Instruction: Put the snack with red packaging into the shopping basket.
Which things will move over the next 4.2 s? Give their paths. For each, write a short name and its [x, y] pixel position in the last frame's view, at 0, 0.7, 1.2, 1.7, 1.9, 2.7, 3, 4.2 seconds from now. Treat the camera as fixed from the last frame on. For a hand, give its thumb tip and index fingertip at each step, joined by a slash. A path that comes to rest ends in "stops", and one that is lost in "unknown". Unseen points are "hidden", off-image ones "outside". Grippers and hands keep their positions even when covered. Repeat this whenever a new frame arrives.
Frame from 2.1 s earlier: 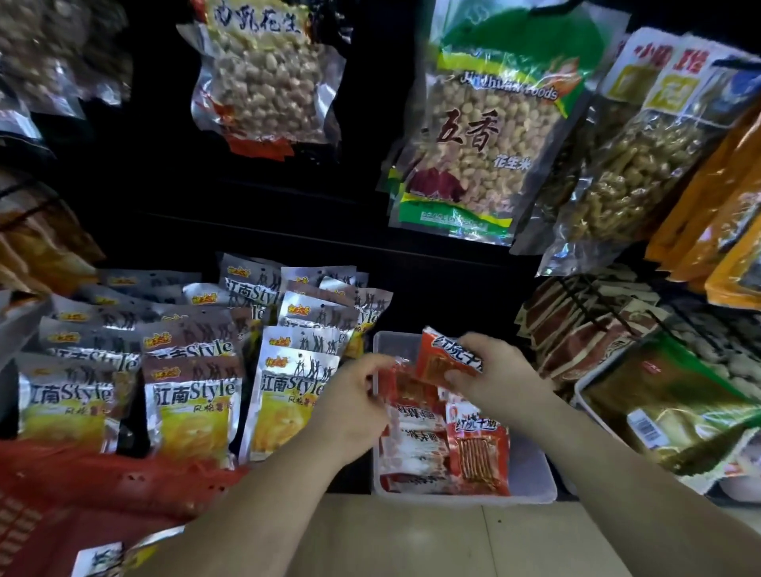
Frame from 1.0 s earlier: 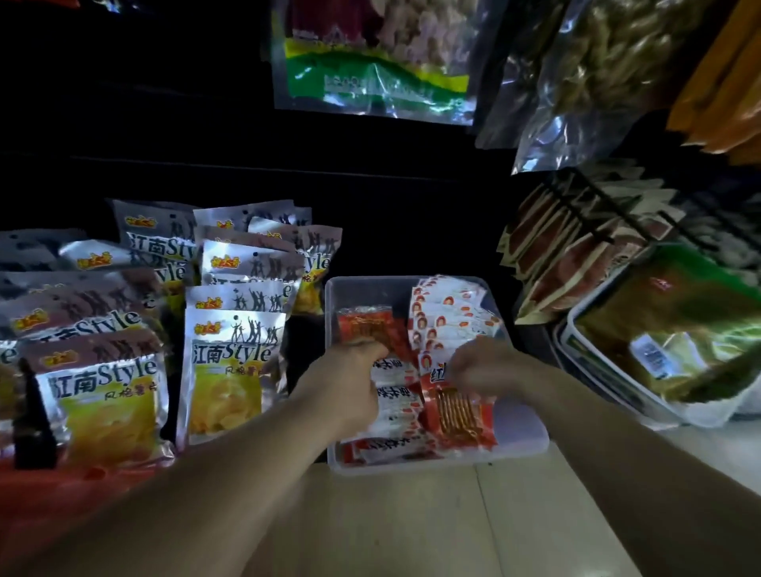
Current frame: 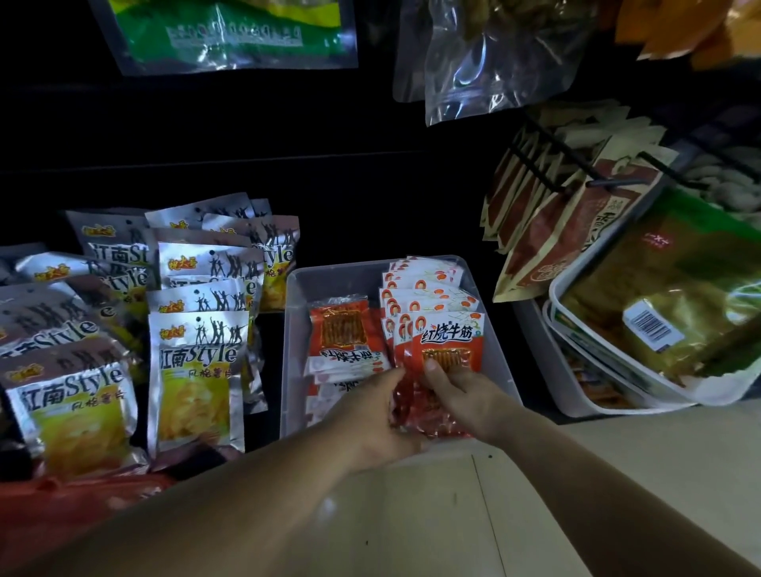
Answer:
red snack packet with white top: [445, 363] [449, 364] [439, 345] hidden hidden hidden hidden hidden
red snack packet with white top: hidden hidden hidden [433, 384] [433, 386] [468, 448] [477, 576] [468, 415]
left hand: [434, 442]/[412, 362] [434, 439]/[420, 368] [426, 430]/[403, 362] [425, 422]/[401, 355] [417, 402]/[396, 341] [399, 359]/[420, 342] [446, 453]/[506, 389] [492, 539]/[518, 534]
right hand: [428, 358]/[425, 388] [417, 351]/[404, 377] [393, 367]/[389, 356] [449, 361]/[439, 319] [467, 342]/[452, 330] [507, 343]/[458, 318] [543, 409]/[486, 335] [509, 378]/[484, 276]

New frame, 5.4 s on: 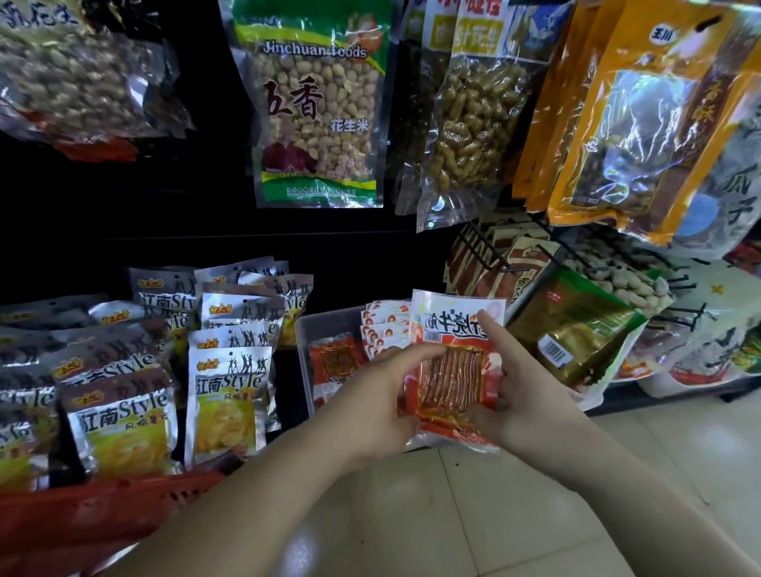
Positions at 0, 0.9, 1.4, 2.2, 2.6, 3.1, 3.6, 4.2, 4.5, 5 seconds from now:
red snack packet with white top: [453, 374] [428, 377] [405, 389] hidden hidden hidden hidden hidden hidden hidden
red snack packet with white top: hidden hidden hidden [408, 395] [410, 391] [416, 366] [419, 373] [407, 354] [403, 334] [406, 333]
left hand: [418, 417]/[447, 343] [406, 372]/[429, 348] [382, 411]/[388, 367] [380, 409]/[387, 377] [396, 415]/[400, 407] [398, 373]/[398, 361] [400, 366]/[411, 345] [397, 360]/[403, 317] [405, 375]/[404, 319] [409, 374]/[423, 357]
right hand: [459, 412]/[476, 316] [449, 361]/[454, 316] [422, 412]/[424, 430] [406, 371]/[412, 344] [422, 356]/[417, 354] [431, 333]/[445, 327] [430, 341]/[423, 307] [422, 363]/[416, 312] [422, 350]/[421, 315] [413, 326]/[410, 307]

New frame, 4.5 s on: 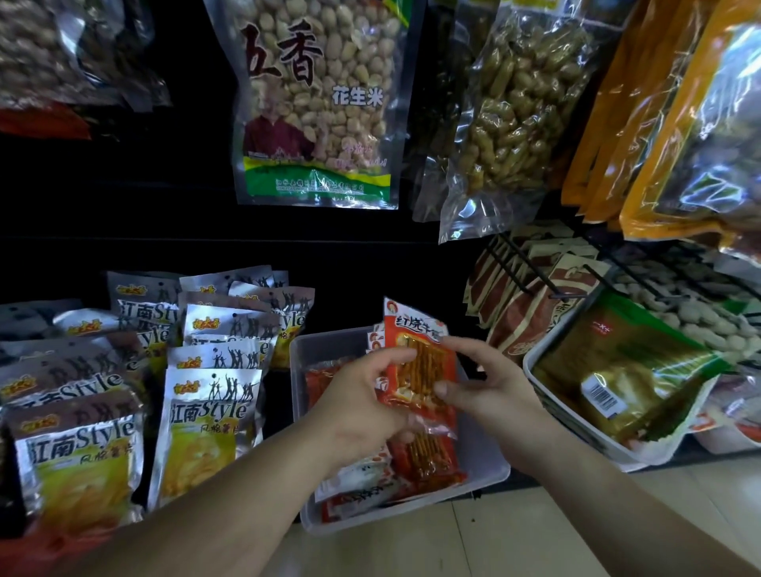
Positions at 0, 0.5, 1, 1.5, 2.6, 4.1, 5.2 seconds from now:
red snack packet with white top: [417, 369] [421, 369] [423, 411] [428, 371] [429, 462] [424, 442] [425, 435]
left hand: [418, 423]/[419, 351] [422, 422]/[442, 402] [409, 384]/[411, 348] [413, 427]/[423, 390] [406, 476]/[414, 464] [394, 467]/[411, 458] [434, 513]/[452, 481]
right hand: [440, 391]/[440, 345] [430, 361]/[427, 337] [442, 381]/[433, 328] [442, 382]/[436, 348] [440, 437]/[432, 441] [430, 481]/[437, 504] [462, 482]/[450, 482]

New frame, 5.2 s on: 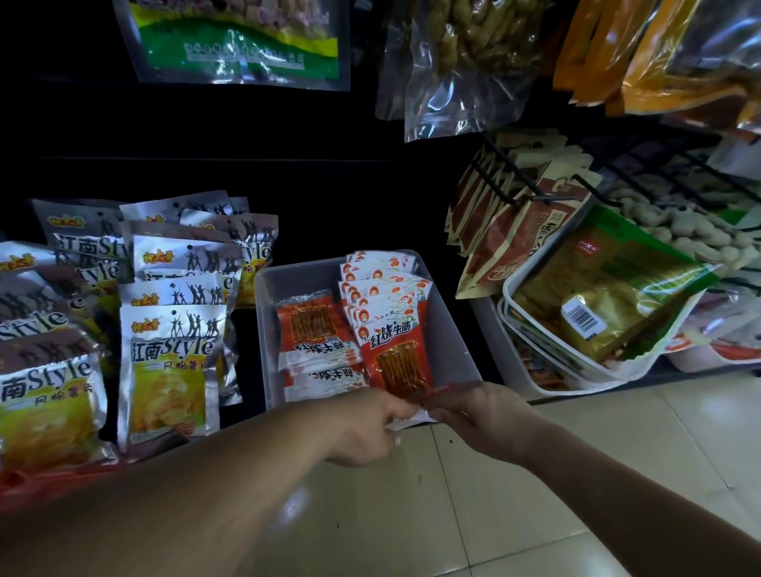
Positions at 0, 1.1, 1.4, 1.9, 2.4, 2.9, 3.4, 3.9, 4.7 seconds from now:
red snack packet with white top: hidden [396, 350] [384, 319] [391, 362] [437, 363] [455, 312] [448, 312] [471, 350] [469, 296]
left hand: [405, 435]/[425, 406] [326, 351]/[345, 318] [334, 345]/[351, 330] [384, 341]/[391, 256] [416, 344]/[437, 272] [422, 331]/[443, 236] [415, 356]/[468, 314] [433, 350]/[456, 303] [420, 382]/[447, 300]
right hand: [434, 406]/[423, 407] [414, 313]/[422, 320] [417, 289]/[431, 290] [435, 295]/[419, 251] [502, 288]/[507, 228] [472, 360]/[488, 244] [462, 311]/[448, 260] [492, 323]/[472, 246] [486, 350]/[482, 270]

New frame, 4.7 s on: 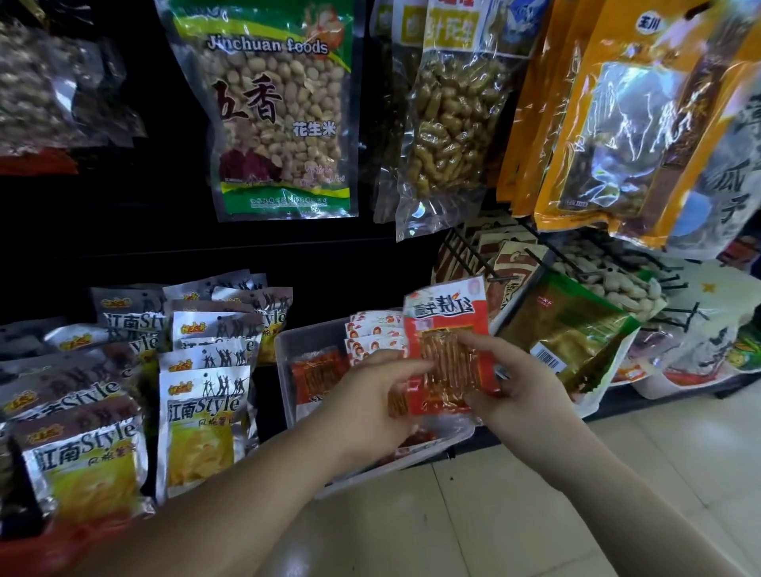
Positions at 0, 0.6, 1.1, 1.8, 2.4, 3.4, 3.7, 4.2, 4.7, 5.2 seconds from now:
red snack packet with white top: [449, 355] [430, 372] [399, 371] [393, 407] hidden hidden hidden hidden hidden hidden
red snack packet with white top: hidden hidden hidden hidden [395, 402] [418, 422] [431, 404] [436, 362] [450, 363] [437, 392]
left hand: [420, 421]/[434, 357] [392, 388]/[422, 373] [359, 421]/[388, 383] [365, 441]/[381, 403] [350, 406]/[354, 375] [399, 384]/[409, 325] [411, 396]/[424, 342] [414, 403]/[429, 345] [438, 415]/[456, 406] [407, 392]/[424, 340]
right hand: [465, 394]/[455, 338] [441, 381]/[447, 310] [430, 365]/[416, 366] [403, 416]/[411, 435] [386, 378]/[392, 365] [447, 375]/[435, 346] [446, 372]/[445, 325] [449, 408]/[440, 329] [467, 349]/[465, 321] [457, 373]/[439, 333]

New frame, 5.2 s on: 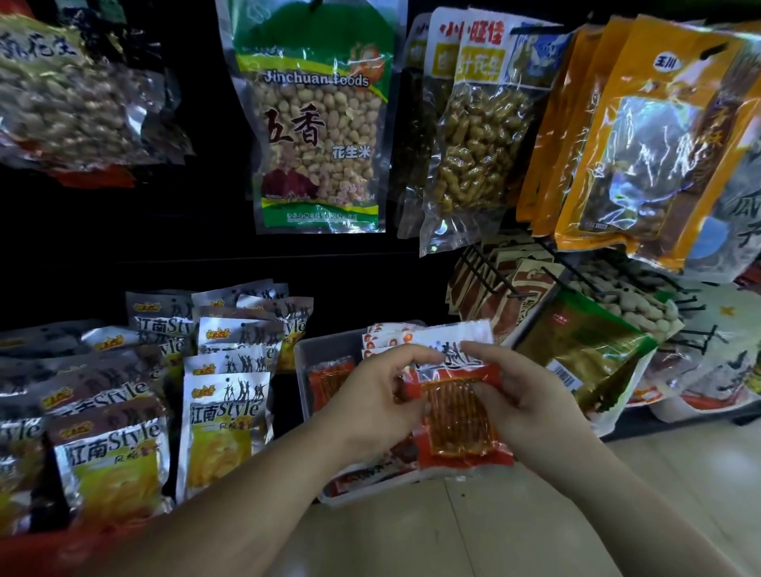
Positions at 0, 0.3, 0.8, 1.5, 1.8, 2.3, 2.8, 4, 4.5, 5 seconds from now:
red snack packet with white top: [458, 402] [458, 378] [445, 370] [422, 391] [406, 413] [401, 404] hidden hidden hidden hidden
red snack packet with white top: hidden hidden hidden hidden hidden hidden [405, 413] [445, 450] [439, 421] [451, 398]
left hand: [429, 401]/[446, 351] [432, 438]/[448, 392] [422, 398]/[440, 348] [377, 425]/[396, 401] [378, 427]/[390, 396] [368, 427]/[383, 394] [363, 412]/[372, 382] [425, 398]/[447, 371] [420, 406]/[431, 344] [418, 423]/[440, 377]
right hand: [478, 384]/[461, 345] [468, 389]/[480, 319] [457, 405]/[463, 335] [432, 372]/[427, 372] [435, 432]/[426, 432] [401, 386]/[410, 415] [394, 395]/[401, 366] [477, 407]/[454, 376] [461, 392]/[453, 339] [472, 388]/[468, 354]

